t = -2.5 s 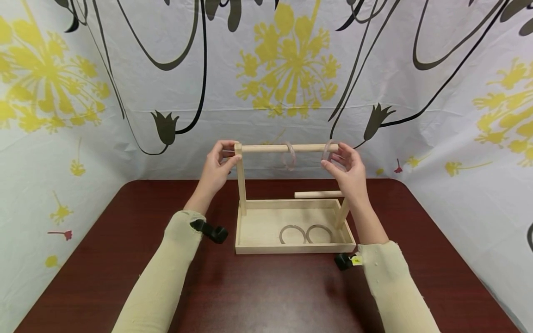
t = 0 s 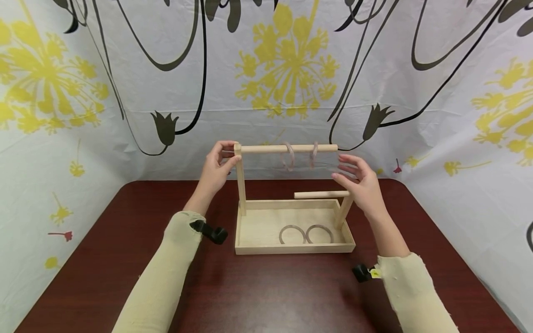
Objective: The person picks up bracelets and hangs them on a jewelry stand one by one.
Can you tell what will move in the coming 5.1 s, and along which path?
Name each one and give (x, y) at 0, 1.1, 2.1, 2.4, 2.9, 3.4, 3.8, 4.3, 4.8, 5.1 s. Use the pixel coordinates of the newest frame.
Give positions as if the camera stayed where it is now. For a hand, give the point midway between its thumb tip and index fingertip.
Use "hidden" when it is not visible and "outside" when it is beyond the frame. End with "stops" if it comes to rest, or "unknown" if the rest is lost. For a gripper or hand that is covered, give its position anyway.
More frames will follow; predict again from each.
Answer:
left hand: (243, 149) (243, 149) (243, 150) (243, 158) (246, 175) (256, 191) (270, 203) (278, 209) (285, 214) (289, 219)
right hand: (342, 165) (353, 187) stops

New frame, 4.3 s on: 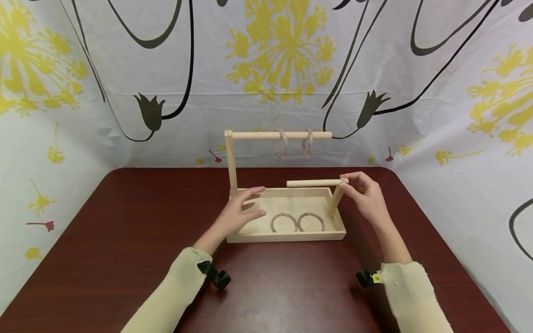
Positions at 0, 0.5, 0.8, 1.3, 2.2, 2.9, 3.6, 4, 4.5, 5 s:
translucent gray bracelet: (284, 224) (284, 224) (284, 224) (284, 224) (282, 219) (276, 201) (274, 190) (270, 186) (277, 185) (286, 183)
left hand: (270, 199) (277, 205) (281, 209) (285, 219) (283, 218) (276, 202) (273, 192) (269, 189) (274, 186) (284, 185)

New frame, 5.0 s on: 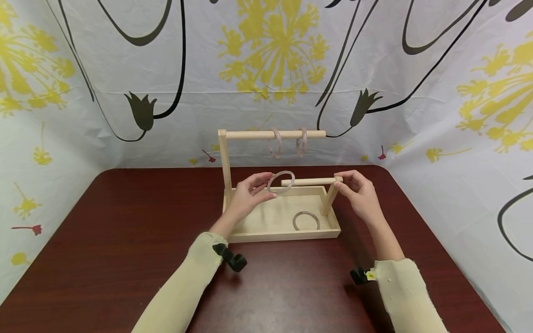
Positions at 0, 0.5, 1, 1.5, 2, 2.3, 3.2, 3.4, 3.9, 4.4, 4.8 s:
translucent gray bracelet: (281, 182) (289, 182) (296, 183) (300, 188) stops
left hand: (279, 184) (286, 184) (294, 185) (294, 188) (291, 191) (292, 196) (303, 215) (304, 218) (307, 220) (307, 220) (301, 218)

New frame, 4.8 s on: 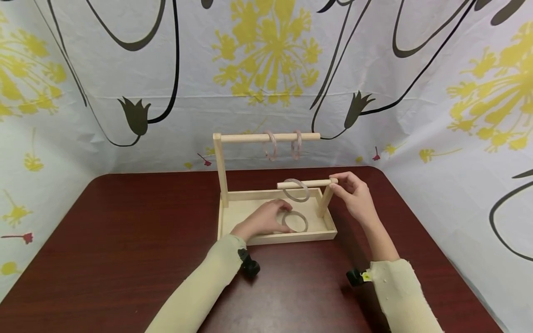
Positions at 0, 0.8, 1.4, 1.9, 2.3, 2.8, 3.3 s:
translucent gray bracelet: (295, 222) (274, 214) (263, 200) (264, 188) (272, 189) (278, 192) (283, 193)
left hand: (297, 220) (274, 212) (261, 200) (259, 191) (268, 193) (278, 197) (284, 197)

